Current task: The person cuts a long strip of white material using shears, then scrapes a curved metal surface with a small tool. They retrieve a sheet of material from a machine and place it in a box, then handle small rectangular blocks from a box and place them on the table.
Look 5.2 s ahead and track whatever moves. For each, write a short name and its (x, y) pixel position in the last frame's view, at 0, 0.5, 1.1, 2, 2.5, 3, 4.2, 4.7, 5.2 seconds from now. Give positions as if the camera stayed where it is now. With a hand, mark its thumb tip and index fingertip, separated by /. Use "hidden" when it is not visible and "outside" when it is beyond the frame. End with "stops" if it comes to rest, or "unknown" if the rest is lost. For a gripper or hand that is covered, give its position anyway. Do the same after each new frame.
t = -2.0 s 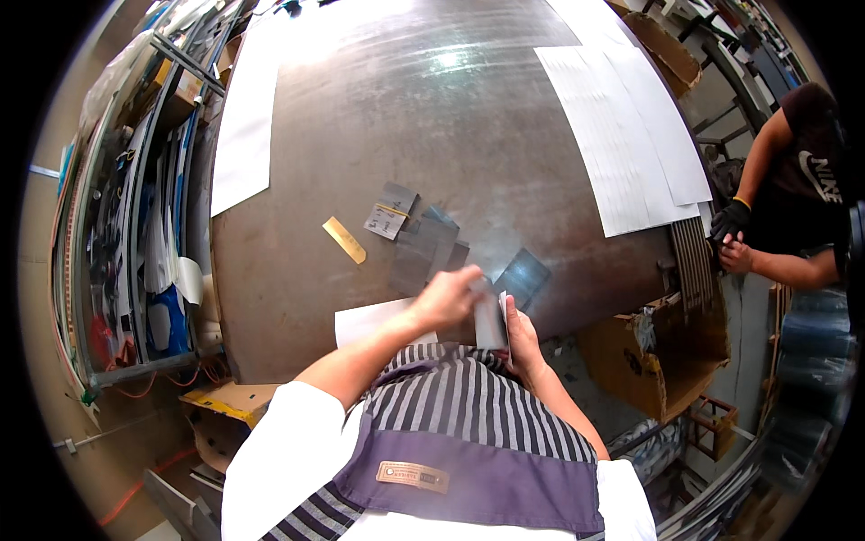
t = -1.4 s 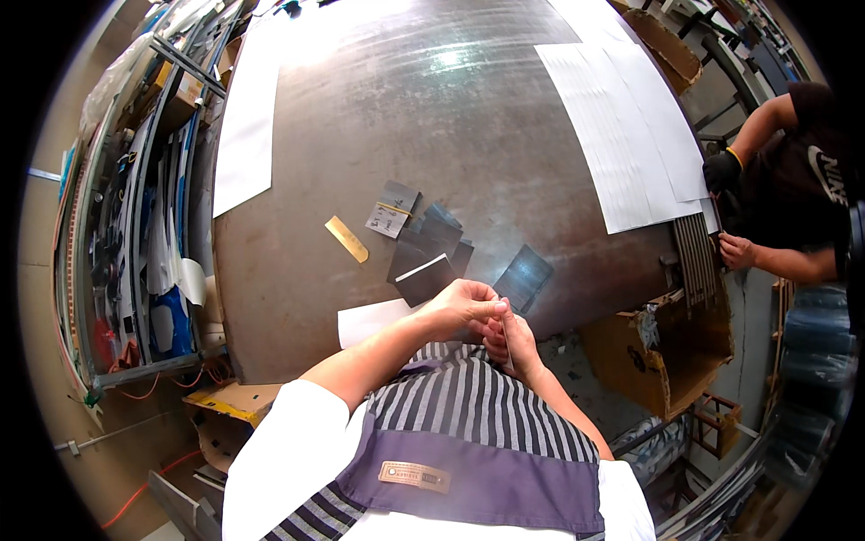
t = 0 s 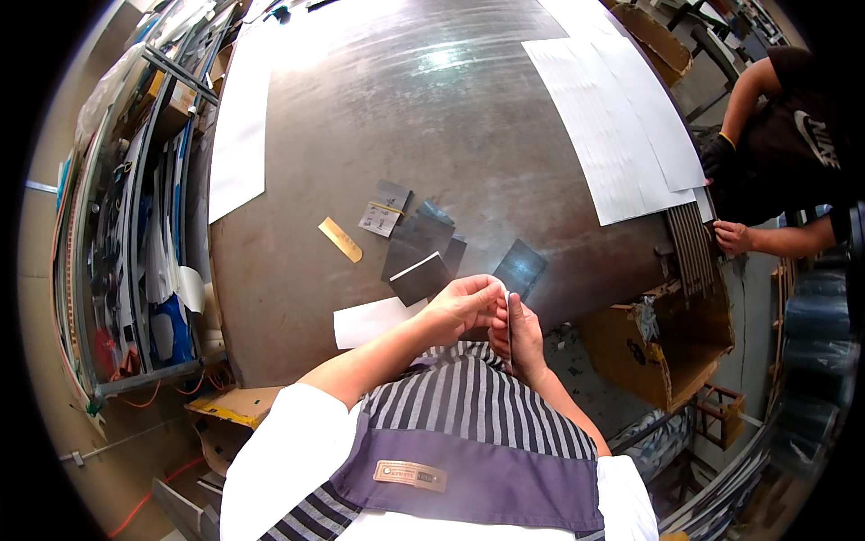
dark rectangular sheet: (510, 329) (494, 330) (471, 272) (477, 268) hidden hidden hidden hidden hidden
left hand: (499, 290)/(501, 297) (496, 304)/(492, 296) (471, 301)/(449, 257) (432, 466)/(417, 464) (533, 498)/(531, 497) outside outside outside outside
right hand: (518, 293)/(499, 313) (511, 291)/(482, 306) (494, 256)/(489, 250) (492, 312)/(484, 292) (440, 483)/(430, 488) outside outside outside outside

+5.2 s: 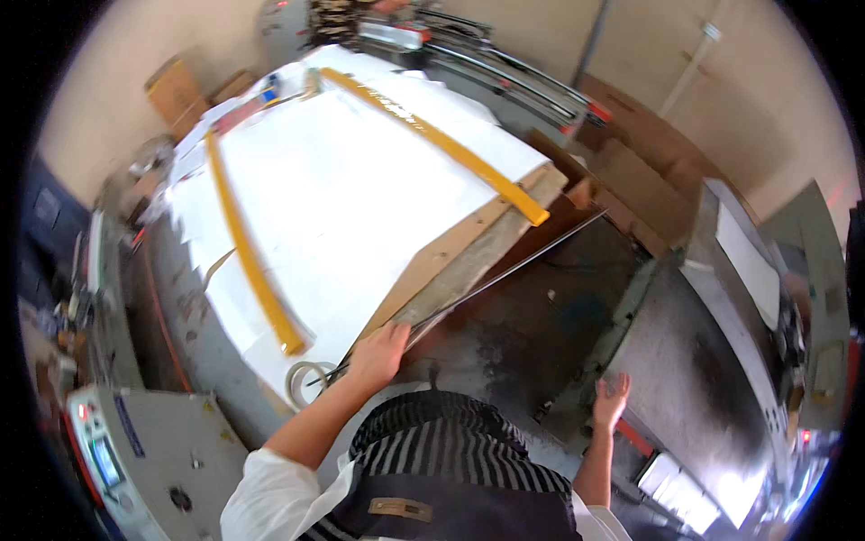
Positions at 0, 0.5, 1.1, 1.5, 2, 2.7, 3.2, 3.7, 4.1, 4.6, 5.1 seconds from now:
long thin metal rod: (462, 299) (457, 261) (581, 362) (593, 356) (611, 323) (623, 306) (622, 304) (619, 295) (577, 270) (460, 231) (458, 234)
roll of beige tape: (311, 385) (345, 100) hidden hidden hidden hidden hidden hidden (630, 166) (527, 96) (525, 129)
long yellow tape-wrapped bar: (439, 138) (439, 138) (439, 138) (439, 138) (439, 138) (439, 138) (439, 138) (439, 138) (439, 138) (439, 138) (424, 128)
left hand: (401, 343)/(405, 325) (438, 240)/(461, 223) (437, 320)/(451, 293) (432, 325)/(448, 297) (426, 327)/(443, 301) (425, 328)/(438, 304) (423, 331)/(438, 305) (422, 330)/(438, 304) (437, 324)/(449, 294) (409, 326)/(408, 301) (382, 335)/(381, 317)
right hand: (604, 382)/(626, 371) (526, 366)/(534, 356) (564, 380)/(567, 376) (573, 376)/(569, 377) (593, 340)/(592, 339) (615, 318)/(612, 317) (611, 316)/(609, 315) (611, 306)/(610, 304) (553, 300)/(552, 294) (494, 270)/(501, 263) (506, 219)/(527, 207)

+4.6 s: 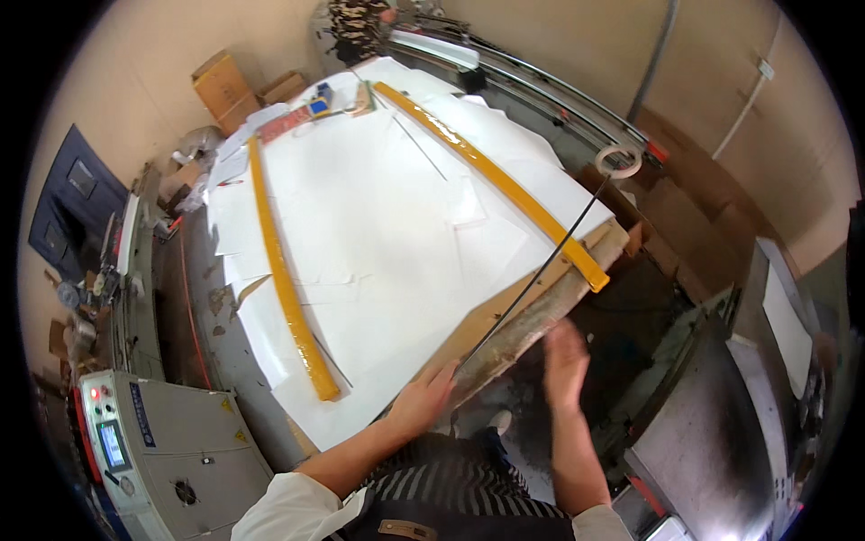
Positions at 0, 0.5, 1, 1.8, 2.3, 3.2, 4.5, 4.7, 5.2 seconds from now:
long thin metal rod: (520, 295) (516, 295) (485, 331) (492, 333) (490, 330) (473, 314) hidden hidden hidden
roll of beige tape: (618, 161) (609, 198) (609, 234) (604, 237) (604, 237) (604, 237) hidden hidden hidden
long yellow tape-wrapped bar: (493, 173) (488, 168) (471, 159) (451, 143) (453, 143) (487, 175) hidden hidden hidden
left hand: (454, 388)/(455, 362) (423, 392)/(425, 373) (420, 386)/(424, 367) (424, 387)/(427, 365) (420, 386)/(424, 366) (411, 371)/(414, 342) outside outside outside
right hand: (549, 336)/(556, 327) (565, 274)/(588, 263) (577, 280)/(592, 261) (532, 241)/(542, 224) (529, 237)/(540, 219) (540, 457)/(551, 442) outside outside outside

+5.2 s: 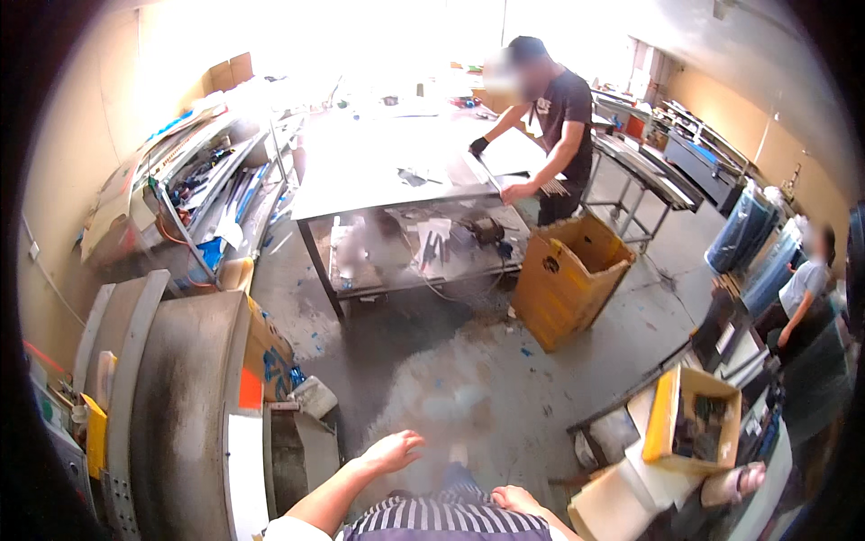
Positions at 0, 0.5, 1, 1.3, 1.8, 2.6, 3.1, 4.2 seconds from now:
small white bundle with yellow rubber band: hidden hidden hidden (680, 372) (680, 372) (664, 311) (682, 277) (713, 208)
left hand: (417, 455)/(420, 444) (333, 451)/(332, 454) (384, 286)/(386, 287) (459, 288)/(462, 288) (495, 285)/(495, 286) (688, 257)/(691, 263) (699, 234)/(700, 239) (722, 195)/(720, 195)
right hand: (493, 495)/(494, 494) (483, 367)/(483, 361) (506, 354)/(511, 353) (603, 344)/(607, 344) (675, 380)/(679, 389) (687, 268)/(689, 271) (705, 243)/(704, 244) (740, 222)/(739, 222)

